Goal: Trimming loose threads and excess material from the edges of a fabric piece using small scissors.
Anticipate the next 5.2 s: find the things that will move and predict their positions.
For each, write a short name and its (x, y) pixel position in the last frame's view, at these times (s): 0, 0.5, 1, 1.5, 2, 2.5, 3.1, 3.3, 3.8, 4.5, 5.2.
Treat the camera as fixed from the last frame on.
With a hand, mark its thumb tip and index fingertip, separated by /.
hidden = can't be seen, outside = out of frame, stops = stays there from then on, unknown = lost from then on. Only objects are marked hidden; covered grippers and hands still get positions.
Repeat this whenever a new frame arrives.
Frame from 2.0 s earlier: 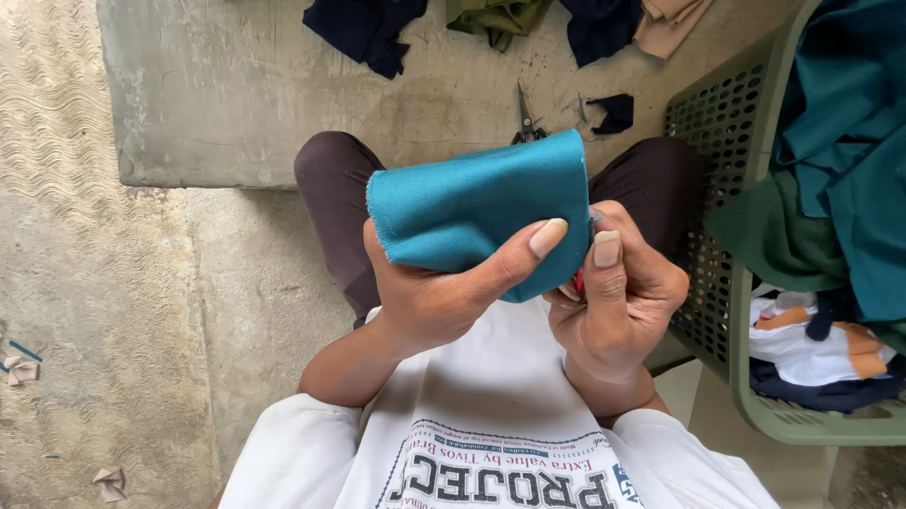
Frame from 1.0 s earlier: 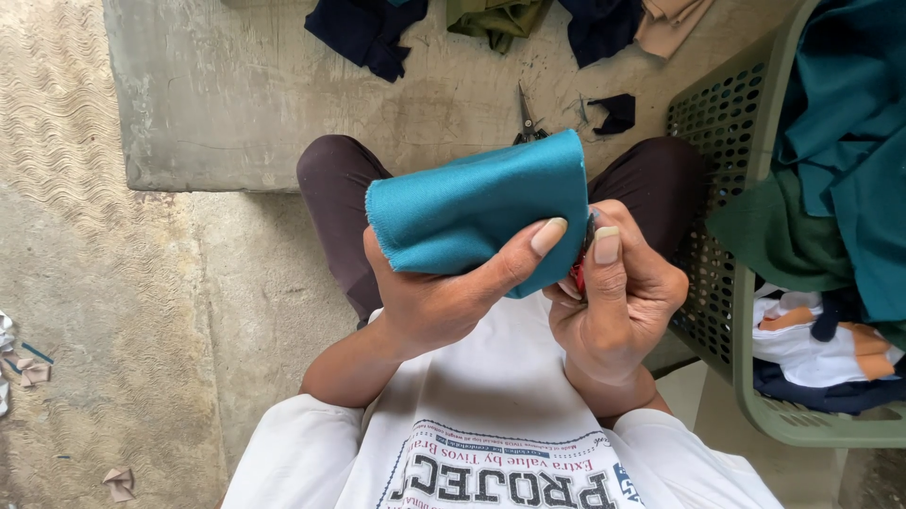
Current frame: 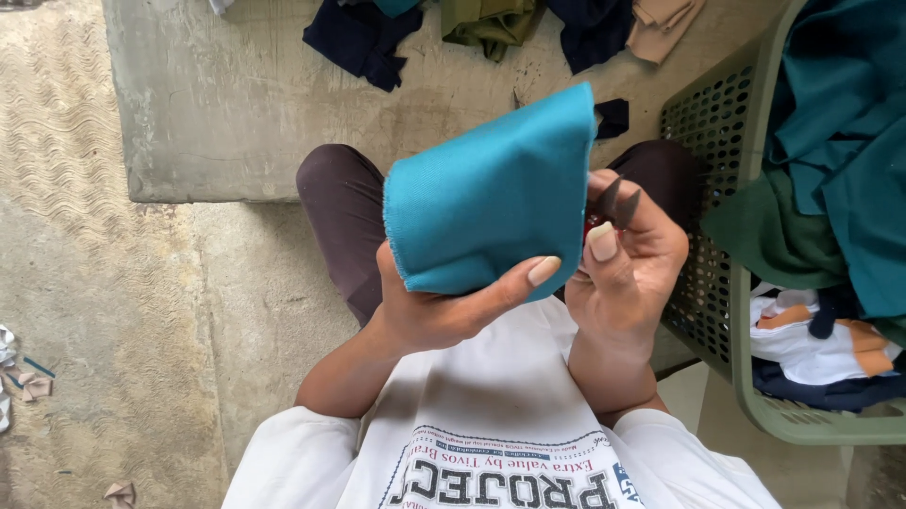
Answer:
teal fabric piece: (493, 198) (487, 233) (482, 180) (476, 197) (460, 199) (458, 205) (465, 202) (466, 206) (446, 187) (455, 168) (467, 176)
red-handled thread snips: (602, 219) (607, 242) (625, 230) (626, 240) (626, 222) (646, 213) (583, 225) (575, 230) (578, 256) (599, 252) (573, 247)
left hand: (536, 274)/(514, 215) (448, 262)/(468, 230) (515, 229)/(511, 215) (514, 242)/(508, 186) (510, 212)/(507, 182) (512, 217)/(509, 191) (526, 229)/(516, 196) (525, 234)/(515, 207) (503, 210)/(491, 180) (513, 228)/(494, 187) (530, 250)/(512, 185)
right hand: (604, 236)/(576, 185) (543, 245)/(553, 222) (545, 226)/(571, 188) (567, 213)/(575, 202) (571, 199)/(574, 191) (592, 186)/(593, 185) (599, 232)/(577, 180) (584, 240)/(564, 204) (600, 261)/(554, 219) (586, 247)/(566, 222) (581, 265)/(576, 224)

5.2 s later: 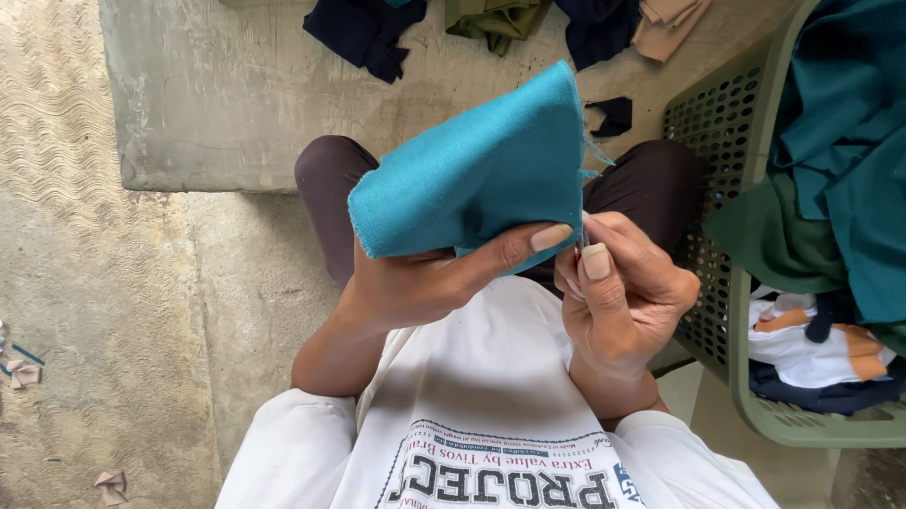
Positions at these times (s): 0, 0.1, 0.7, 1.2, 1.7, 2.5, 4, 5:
teal fabric piece: (478, 170) (478, 170) (484, 177) (483, 180) (486, 182) stops
red-handled thread snips: (582, 245) (581, 245) (586, 245) (587, 246) (589, 242) (593, 240) (595, 239) (603, 231)
right hand: (589, 263)/(586, 221) (589, 265)/(588, 221) (586, 265)/(598, 228) (588, 264)/(600, 230) (586, 260)/(599, 229) (589, 256)/(600, 228) (592, 259)/(601, 221) (611, 251)/(607, 207)

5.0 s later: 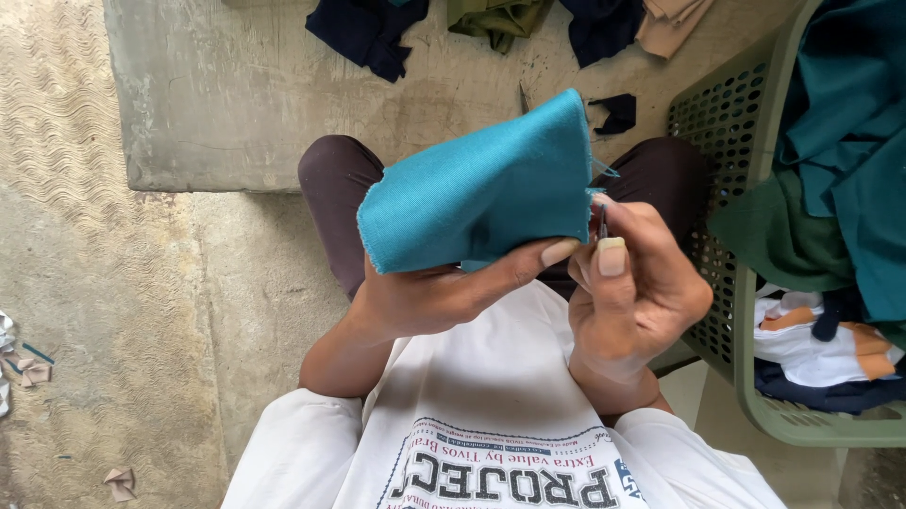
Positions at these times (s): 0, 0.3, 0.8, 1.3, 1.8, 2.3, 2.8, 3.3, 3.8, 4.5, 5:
teal fabric piece: (486, 188) (476, 186) (483, 190) (494, 193) (495, 193) (497, 191) (497, 192) (500, 194) stops
red-handled thread snips: (602, 232) (604, 258) (592, 245) (597, 245) (598, 243) (599, 238) (598, 238) (602, 238) stops
left hand: (548, 260)/(526, 183) (537, 239)/(518, 182) (534, 253)/(512, 188) (553, 256)/(531, 188) (548, 253)/(522, 184) (551, 252)/(526, 189) (549, 254)/(527, 187) (554, 256)/(522, 184) (546, 263)/(524, 193) (551, 255)/(526, 181) (559, 257)/(532, 181)
right hand: (610, 252)/(606, 207) (553, 252)/(568, 235) (606, 259)/(587, 215) (594, 266)/(599, 228) (597, 260)/(600, 229) (596, 253)/(597, 227) (596, 256)/(600, 225) (601, 256)/(602, 219) stops

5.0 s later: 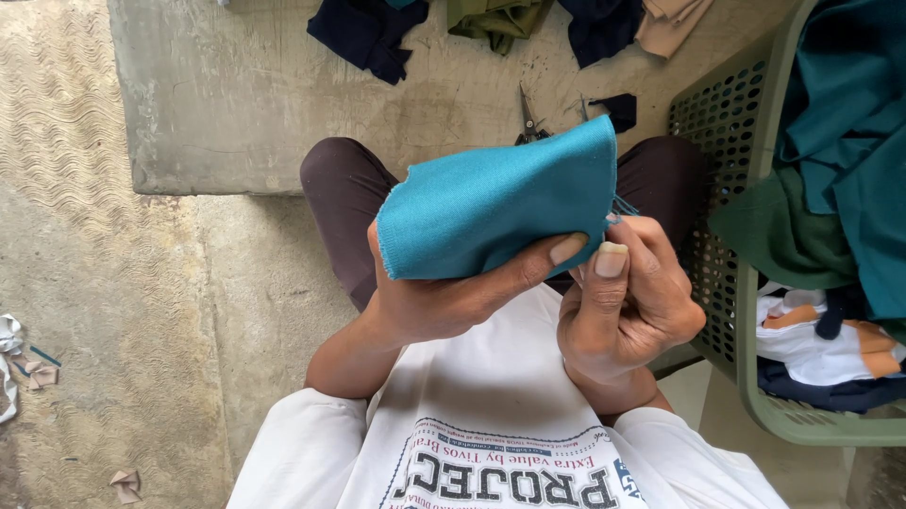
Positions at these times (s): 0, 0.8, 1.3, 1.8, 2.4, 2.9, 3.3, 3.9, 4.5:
teal fabric piece: (503, 202) (504, 205) (507, 205) (515, 208) (504, 185) (497, 216) (504, 225) (489, 210) (495, 218)
red-handled thread snips: (606, 239) (609, 236) (616, 233) (630, 252) (648, 236) (657, 229) (677, 219) (594, 234) (594, 232)
left hand: (558, 263)/(530, 188) (550, 264)/(522, 192) (552, 267)/(527, 198) (567, 268)/(547, 191) (544, 243)/(528, 208) (545, 232)/(542, 197) (554, 234)/(549, 208) (540, 238)/(528, 208) (549, 236)/(534, 202)
right hand: (606, 259)/(599, 225) (609, 256)/(601, 223) (612, 255)/(608, 218) (596, 248)/(620, 201) (608, 217)/(614, 216) (614, 208)/(611, 216) (641, 192)/(635, 203) (607, 251)/(596, 206) (596, 253)/(592, 213)

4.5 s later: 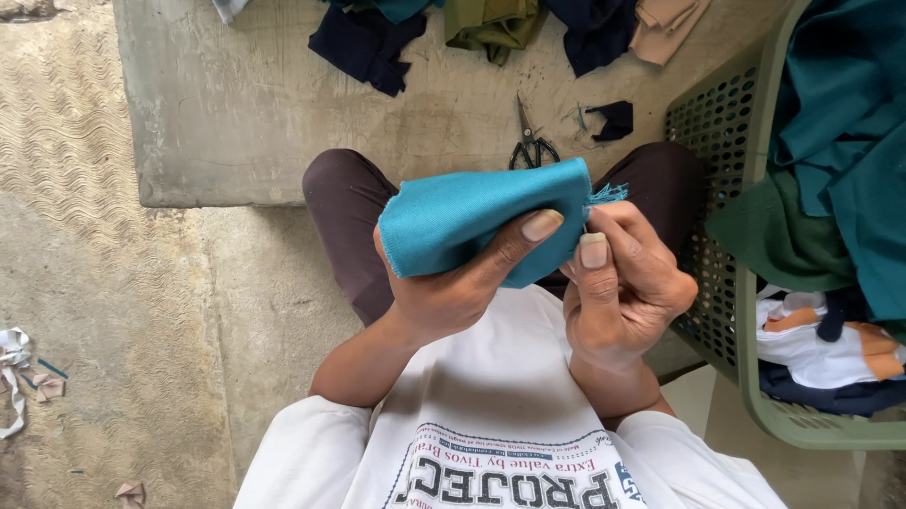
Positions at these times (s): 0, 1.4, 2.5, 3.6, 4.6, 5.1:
teal fabric piece: (486, 219) (491, 222) (496, 223) (497, 214) (507, 264) (493, 270)
red-handled thread snips: (585, 232) (591, 229) (597, 223) (593, 228) (592, 239) (585, 212)
left hand: (539, 236)/(524, 203) (544, 241)/(531, 205) (551, 243)/(538, 206) (547, 236)/(534, 209) (495, 257)/(529, 148) (519, 229)/(523, 216)
right hand: (587, 252)/(582, 213) (590, 251)/(589, 217) (594, 244)/(587, 218) (590, 247)/(582, 202) (540, 247)/(543, 229) (583, 228)/(549, 181)

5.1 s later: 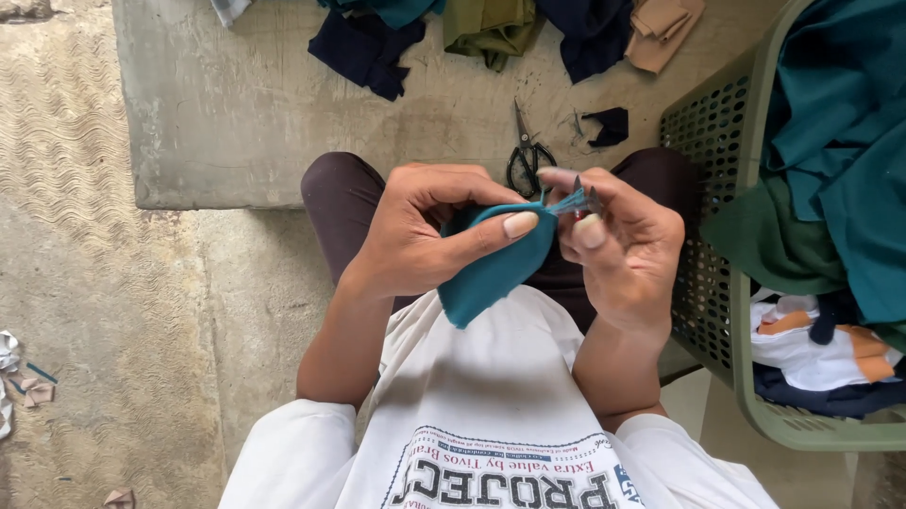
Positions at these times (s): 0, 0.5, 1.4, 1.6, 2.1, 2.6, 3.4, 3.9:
teal fabric piece: (495, 264) (486, 258) (482, 269) (481, 266) (473, 268) (468, 270) (455, 267) (459, 264)
red-handled thread snips: (585, 209) (571, 214) (552, 213) (548, 206) (535, 205) (531, 209) (568, 219) (551, 217)
left hand: (521, 224)/(525, 211) (519, 206)/(526, 200) (519, 209)/(528, 189) (513, 202)/(523, 185) (512, 211)/(520, 197) (510, 218)/(514, 199) (488, 222)/(493, 207) (493, 208)/(500, 191)
right hand: (583, 224)/(549, 180) (577, 220)/(555, 188) (547, 216)/(539, 192) (548, 212)/(543, 182) (535, 210)/(526, 180) (531, 215)/(522, 189) (505, 224)/(516, 214) (575, 218)/(523, 169)

